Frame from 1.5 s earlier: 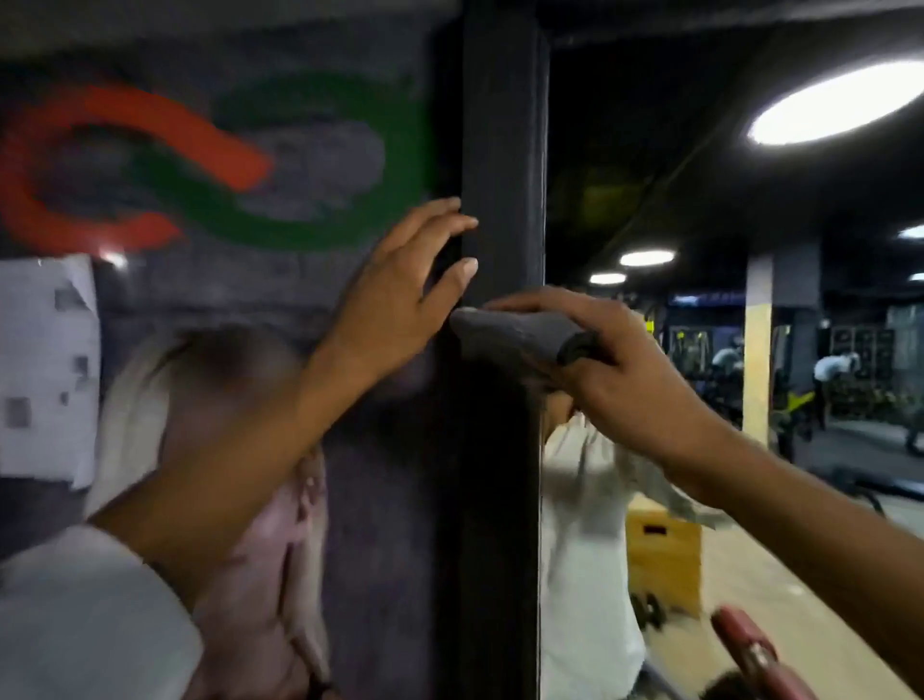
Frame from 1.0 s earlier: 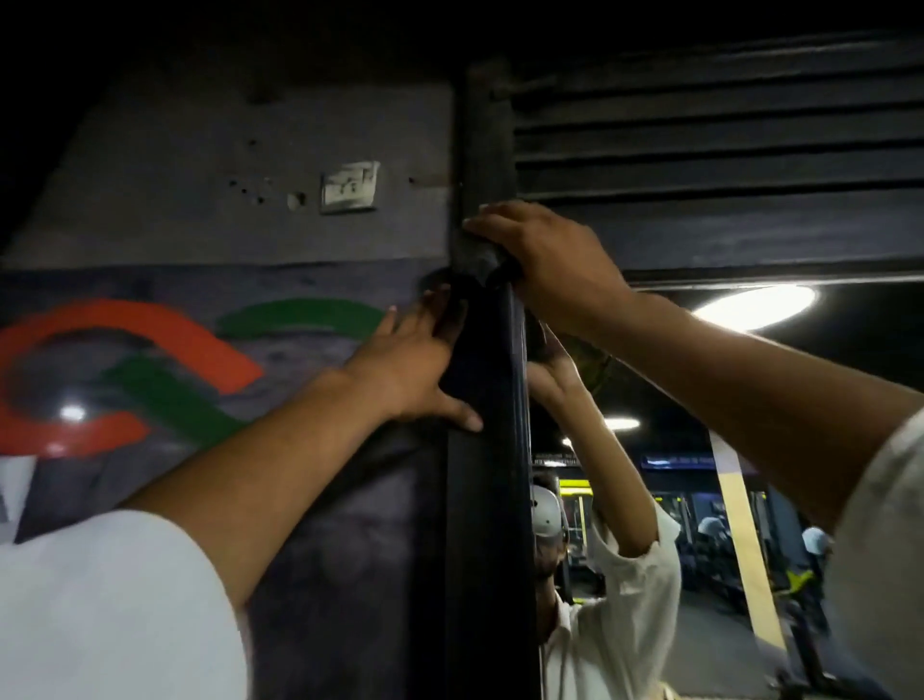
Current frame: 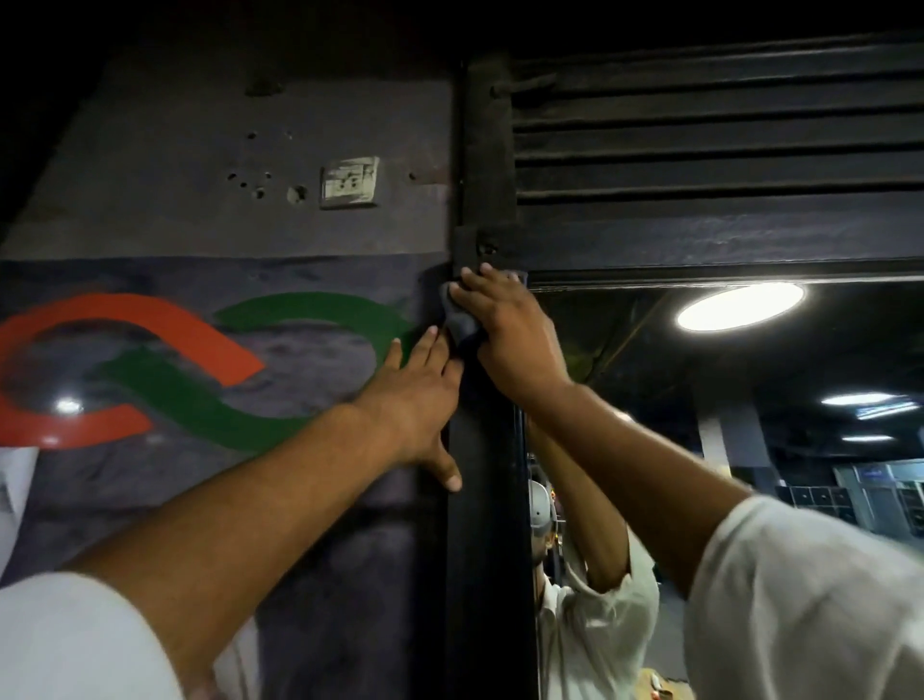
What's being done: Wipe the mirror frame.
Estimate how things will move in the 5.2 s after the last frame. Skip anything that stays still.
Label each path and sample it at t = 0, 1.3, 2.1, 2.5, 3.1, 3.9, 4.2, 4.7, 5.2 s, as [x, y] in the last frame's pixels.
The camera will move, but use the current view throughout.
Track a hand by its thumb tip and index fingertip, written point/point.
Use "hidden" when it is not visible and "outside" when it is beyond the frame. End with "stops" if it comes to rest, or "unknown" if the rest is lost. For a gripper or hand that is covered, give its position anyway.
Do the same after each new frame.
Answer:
gray cleaning cloth: [461, 315] [447, 506] [461, 416] [442, 618] [492, 658] [494, 641] outside outside outside
left hand: [453, 483]/[454, 347] [465, 648]/[456, 496] [463, 648]/[470, 536] outside/[460, 699] outside outside outside outside outside
right hand: [481, 331]/[461, 291] [452, 506]/[433, 460] [479, 426]/[471, 381] [459, 627]/[445, 593] [510, 668]/[491, 611] [512, 648]/[493, 584] outside outside outside

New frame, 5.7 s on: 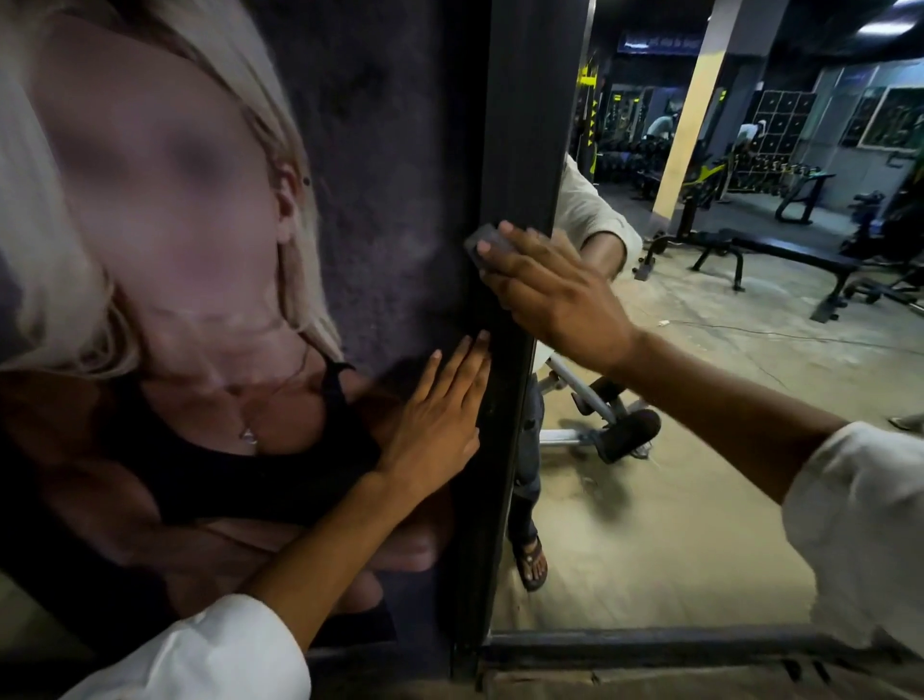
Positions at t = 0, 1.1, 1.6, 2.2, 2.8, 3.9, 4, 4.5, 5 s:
gray cleaning cloth: [488, 248] [488, 353] [491, 378] [489, 400] [485, 415] [498, 491] [498, 500] [497, 423] [486, 483]
left hand: [479, 427]/[481, 346] [490, 461]/[474, 399] [487, 459]/[470, 396] [514, 459]/[475, 400] [513, 472]/[480, 413] [481, 490]/[479, 480] [476, 480]/[474, 473] [490, 494]/[473, 429] [480, 541]/[463, 487]
right hand: [505, 285]/[489, 263] [505, 366]/[480, 344] [504, 399]/[483, 371] [483, 406]/[493, 392] [483, 425]/[494, 410] [504, 491]/[498, 488] [489, 520]/[487, 502] [509, 428]/[500, 410] [499, 486]/[484, 470]

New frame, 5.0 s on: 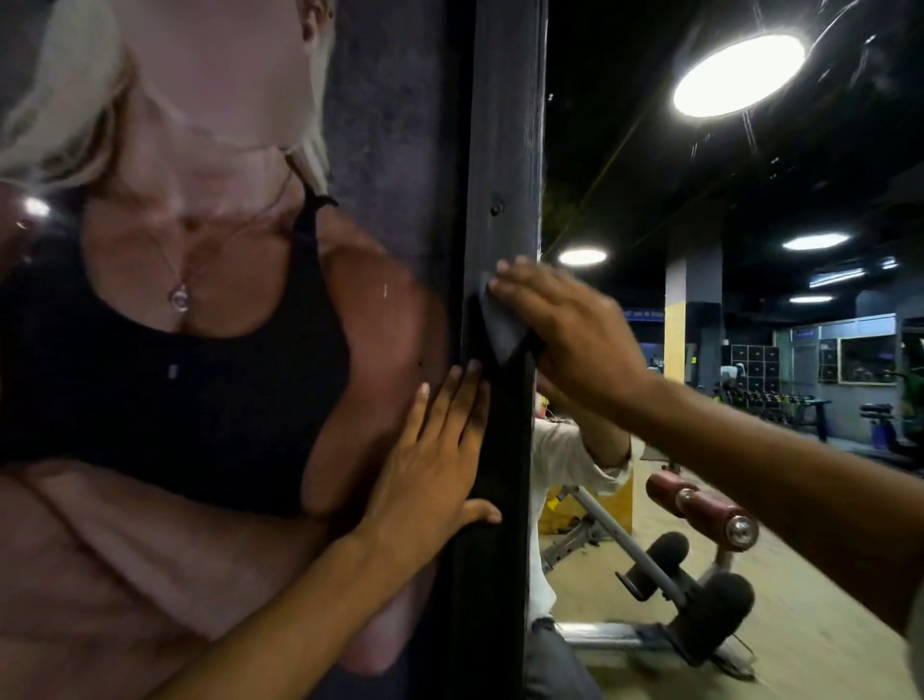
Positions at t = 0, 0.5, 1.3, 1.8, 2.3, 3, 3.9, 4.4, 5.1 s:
gray cleaning cloth: [501, 320] [493, 403] [493, 392] [495, 529] outside outside outside outside outside
left hand: [497, 526]/[468, 385] [483, 582]/[474, 428] [470, 676]/[464, 529] outside/[465, 569] outside outside outside outside outside
right hand: [521, 334]/[498, 278] [522, 408]/[488, 345] [509, 390]/[492, 337] [509, 530]/[492, 476] outside/[450, 673] outside outside outside outside

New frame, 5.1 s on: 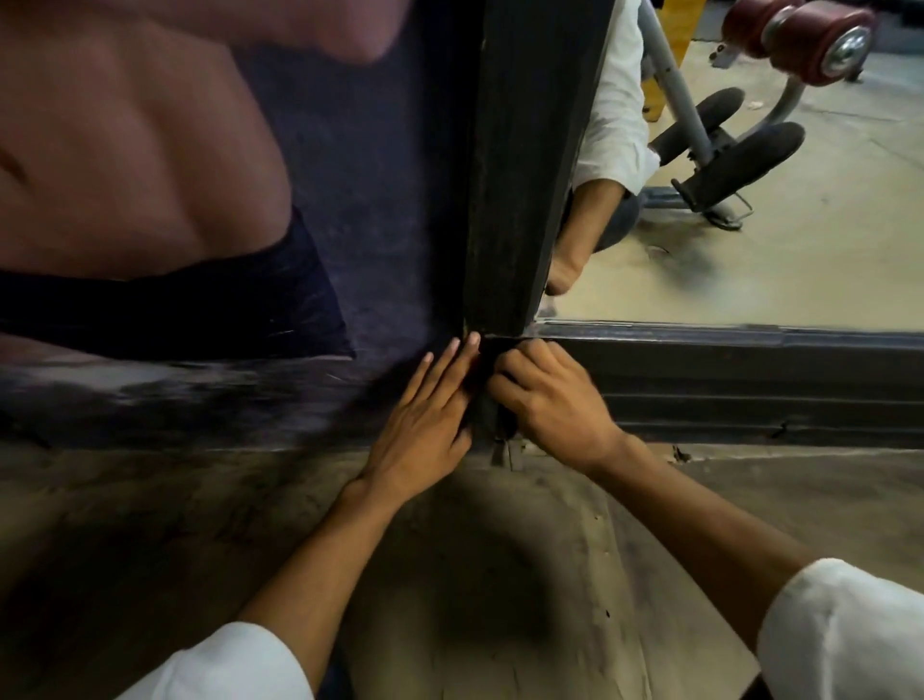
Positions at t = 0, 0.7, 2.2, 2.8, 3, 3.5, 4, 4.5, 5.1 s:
gray cleaning cloth: [495, 378] [548, 327] [682, 353] [694, 371] [680, 378] [690, 332] [778, 339] [805, 358] [761, 352]
left hand: [466, 424]/[473, 352] [476, 374]/[522, 334] [598, 369]/[660, 325] [603, 369]/[667, 336] [608, 363]/[667, 335] [592, 374]/[662, 340] [654, 380]/[728, 341] [655, 386]/[728, 342] [645, 374]/[725, 344]
right hand: [497, 388]/[497, 381] [540, 362]/[536, 324] [647, 354]/[681, 355] [701, 355]/[685, 376] [660, 366]/[679, 380] [667, 352]/[695, 330] [758, 368]/[789, 340] [772, 370]/[808, 360] [759, 388]/[766, 349]

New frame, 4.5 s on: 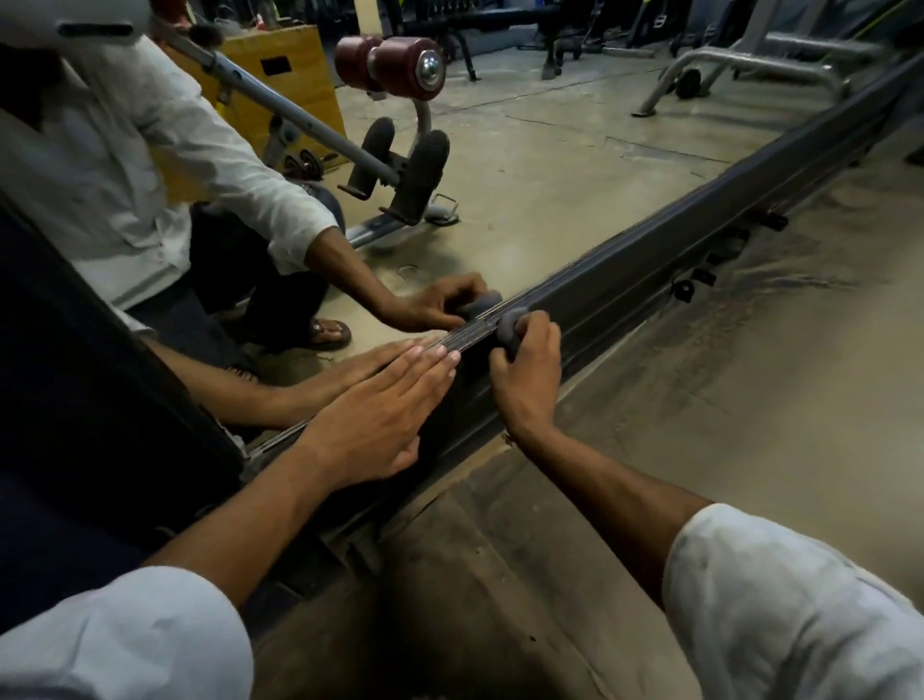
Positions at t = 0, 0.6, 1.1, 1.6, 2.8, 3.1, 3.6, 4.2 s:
gray cleaning cloth: [511, 331] [480, 345] [535, 311] [566, 281] [547, 305] [576, 273] [592, 259] [629, 259]
left hand: [420, 428]/[448, 356] [408, 420]/[448, 357] [400, 418]/[444, 358] [499, 363]/[532, 314] [503, 365]/[536, 306] [499, 362]/[534, 307] [546, 331]/[577, 287] [566, 326]/[582, 288]
right hand: [499, 353]/[513, 333] [498, 375]/[480, 342] [535, 338]/[542, 307] [559, 311]/[568, 281] [546, 334]/[551, 305] [578, 301]/[574, 271] [602, 289]/[596, 254] [627, 277]/[636, 255]

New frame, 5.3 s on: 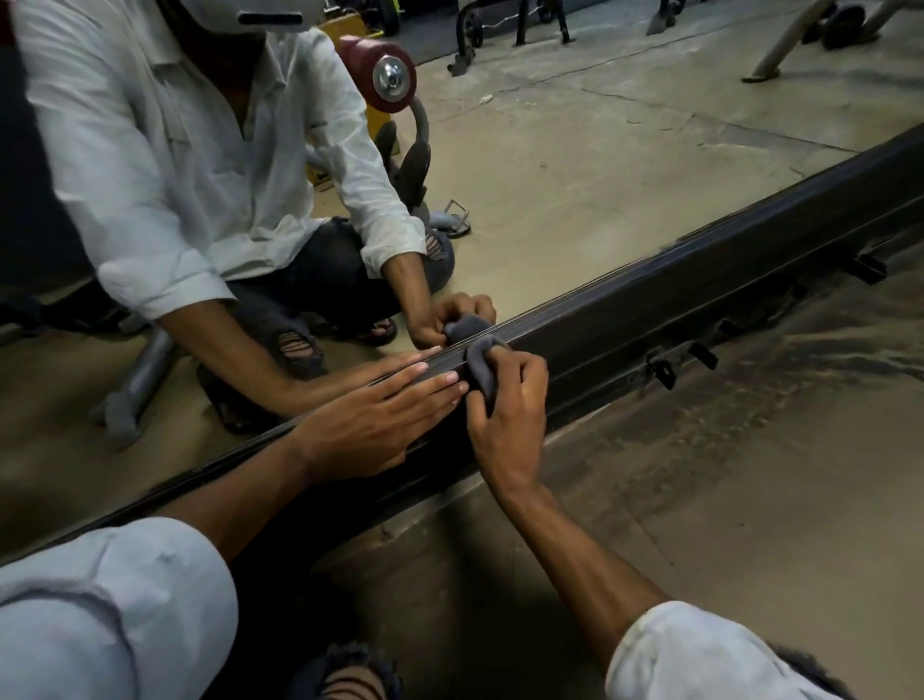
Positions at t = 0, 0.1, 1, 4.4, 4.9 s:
gray cleaning cloth: [484, 365] [504, 354] [550, 335] hidden hidden
right hand: [475, 392]/[485, 358] [504, 381]/[513, 354] [554, 365]/[559, 333] unknown

